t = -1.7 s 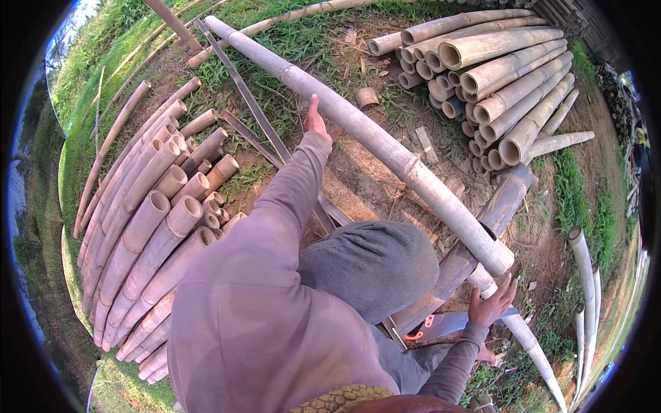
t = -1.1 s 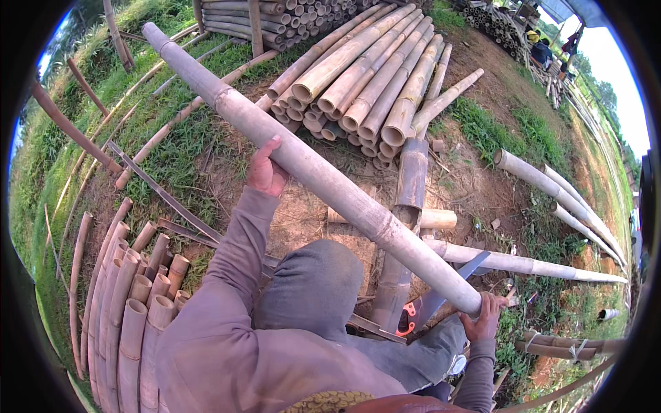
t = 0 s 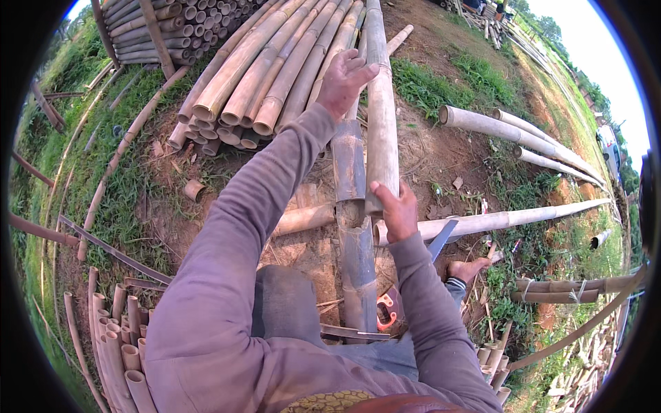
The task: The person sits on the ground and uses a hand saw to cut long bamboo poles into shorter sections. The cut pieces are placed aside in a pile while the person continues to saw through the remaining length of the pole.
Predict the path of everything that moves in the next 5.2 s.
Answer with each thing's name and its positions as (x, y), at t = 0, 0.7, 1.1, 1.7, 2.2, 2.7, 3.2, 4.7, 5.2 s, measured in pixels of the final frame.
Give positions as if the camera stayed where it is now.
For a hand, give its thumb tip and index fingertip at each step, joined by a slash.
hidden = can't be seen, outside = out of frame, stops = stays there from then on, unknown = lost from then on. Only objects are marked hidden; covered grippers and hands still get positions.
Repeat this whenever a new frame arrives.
short pale bamboo section: (381, 108) (363, 61) stops
long pale bamboo pole: (496, 221) (479, 224) (466, 224) (487, 199) (423, 222) (336, 191) (297, 205) (245, 206) (245, 206)
hand saw with orange handle: (398, 294) (398, 294) (403, 276) (410, 287) (402, 297) stops
long thin bamboo measuring strip: (160, 277) (160, 277) (160, 277) (160, 277) (160, 277) (160, 277) (160, 277) (191, 241) (247, 234)
left hand: (376, 66)/(357, 52) (266, 220)/(267, 214) (390, 244)/(405, 216) (410, 215)/(423, 185) (126, 253)/(135, 218) (171, 185)/(181, 179) (149, 197)/(156, 197) (173, 228)/(169, 226) (174, 225)/(172, 223)
right hand: (372, 183)/(378, 181) (412, 229)/(417, 223) (402, 289)/(399, 292) (408, 288)/(411, 292) (486, 230)/(463, 213) (238, 238)/(247, 233) (322, 331)/(326, 310) (366, 257)/(368, 241) (367, 241)/(369, 223)

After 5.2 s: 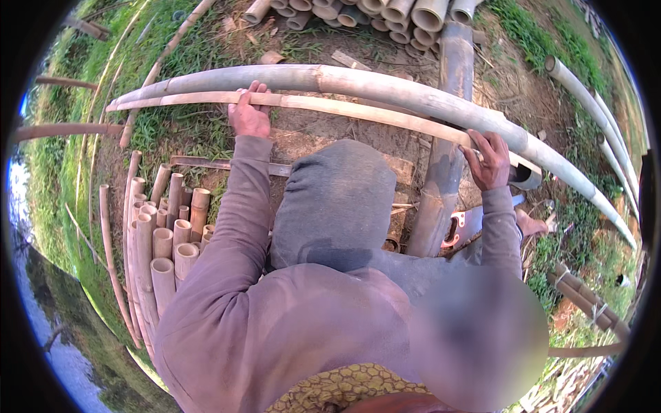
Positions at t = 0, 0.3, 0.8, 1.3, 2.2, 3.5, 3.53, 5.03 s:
long pale bamboo pole: (408, 94) (436, 109) (439, 112) (445, 107) (462, 117) (465, 119) stops
hand saw with orange handle: (467, 225) (467, 225) (467, 225) (479, 221) (510, 257) (493, 245) (493, 246) (521, 202)
long thin bamboo measuring strip: (336, 107) (371, 86) (389, 97) (392, 85) (401, 87) (403, 87) (403, 88) (405, 210)
left hand: (246, 91)/(243, 90) (345, 95)/(323, 61) (386, 106)/(418, 81) (392, 107)/(415, 77) (398, 106)/(420, 82) (397, 110)/(418, 85) (397, 109)/(418, 85) (424, 116)/(432, 83)
right hand: (464, 150)/(472, 132) (466, 120)/(474, 107) (453, 122)/(462, 106) (437, 220)/(444, 229) (481, 279)/(478, 272) (475, 299)/(471, 301) (475, 299)/(470, 301) (498, 246)/(505, 241)

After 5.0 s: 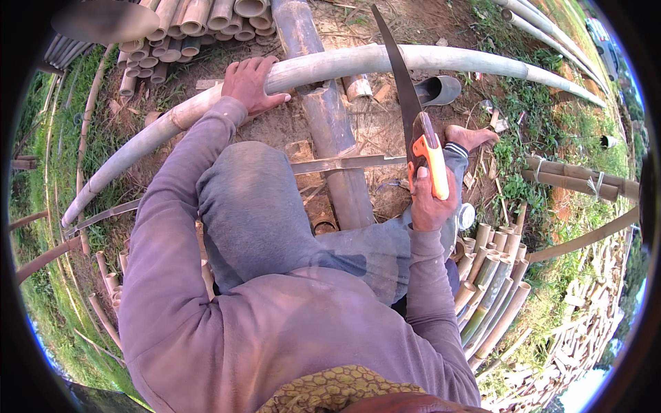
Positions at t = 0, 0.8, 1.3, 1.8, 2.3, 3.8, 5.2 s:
long pale bamboo pole: (330, 65) (349, 66) (345, 69) (343, 69) (340, 67) (314, 72) (282, 76)
hand saw with orange handle: (413, 112) (403, 110) (403, 116) (397, 99) (394, 85) (407, 114) (380, 56)
left hand: (281, 93)/(273, 59) (366, 54)/(348, 48) (368, 55)/(349, 49) (368, 56)/(348, 51) (370, 53)/(351, 45) (240, 111)/(238, 85) (236, 112)/(248, 80)
right hand: (421, 172)/(428, 162) (411, 165)/(419, 155) (414, 166)/(418, 160) (409, 152)/(413, 151) (408, 137)/(412, 142) (424, 152)/(433, 134) (412, 78)/(412, 71)

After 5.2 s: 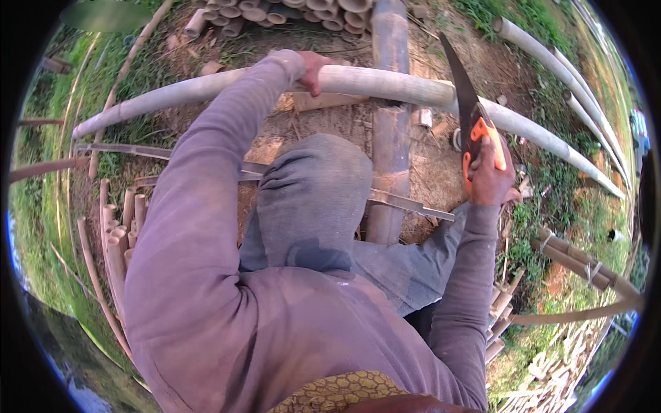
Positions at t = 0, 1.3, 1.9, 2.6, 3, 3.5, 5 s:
long pale bamboo pole: (372, 83) (413, 94) (414, 92) (414, 91) (411, 93) stops
hand saw with orange handle: (471, 112) (483, 120) (478, 109) (474, 144) (478, 109) (473, 133) (470, 154)
left hand: (317, 95)/(337, 70) (344, 92)/(357, 67) (345, 95)/(357, 69) (340, 96)/(356, 67) (342, 96)/(359, 70) (340, 95)/(360, 72) (356, 97)/(356, 72)
right hand: (489, 143)/(489, 137) (488, 146)/(493, 140) (483, 138)/(488, 133) (472, 182)/(481, 174) (478, 143)/(485, 138) (467, 180)/(478, 172) (467, 201)/(467, 200)

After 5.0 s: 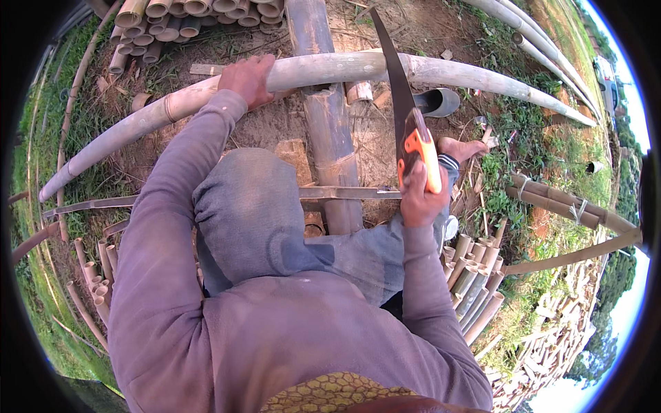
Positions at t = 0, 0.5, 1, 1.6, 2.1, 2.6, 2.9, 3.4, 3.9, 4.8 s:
hand saw with orange handle: (407, 112) (408, 158) (407, 163) (406, 155) (404, 156) (400, 123) (396, 76) (398, 113) (401, 151) (397, 92)
right hand: (418, 163)/(418, 161) (415, 206)/(417, 200) (412, 220)/(414, 216) (414, 205)/(417, 203) (412, 213)/(414, 211) (408, 169)/(412, 167) (408, 119)/(411, 121) (408, 158)/(410, 159) (411, 193)/(412, 193) (411, 127)/(412, 129)

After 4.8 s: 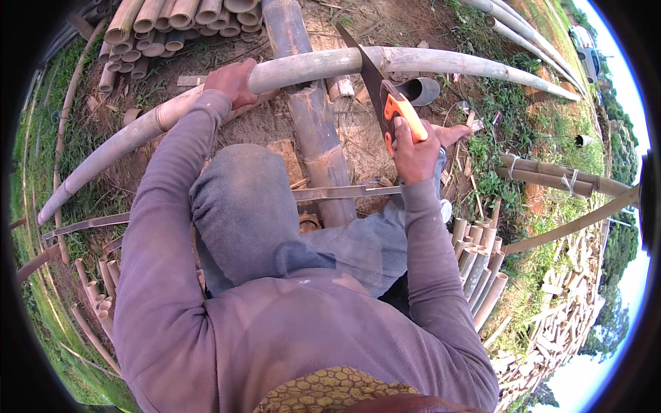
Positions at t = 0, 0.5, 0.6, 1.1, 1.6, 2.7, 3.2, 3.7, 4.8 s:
hand saw with orange handle: (380, 88) (379, 105) (387, 106) (377, 69) (376, 78) (377, 98) (374, 97) (373, 93) (381, 163)
right hand: (395, 119)/(397, 121) (391, 156)/(393, 155) (403, 153)/(405, 152) (388, 92)/(394, 95) (391, 87)/(396, 95) (387, 135)/(391, 134) (382, 137)/(387, 138) (377, 130)/(382, 132) (384, 192)/(389, 187)

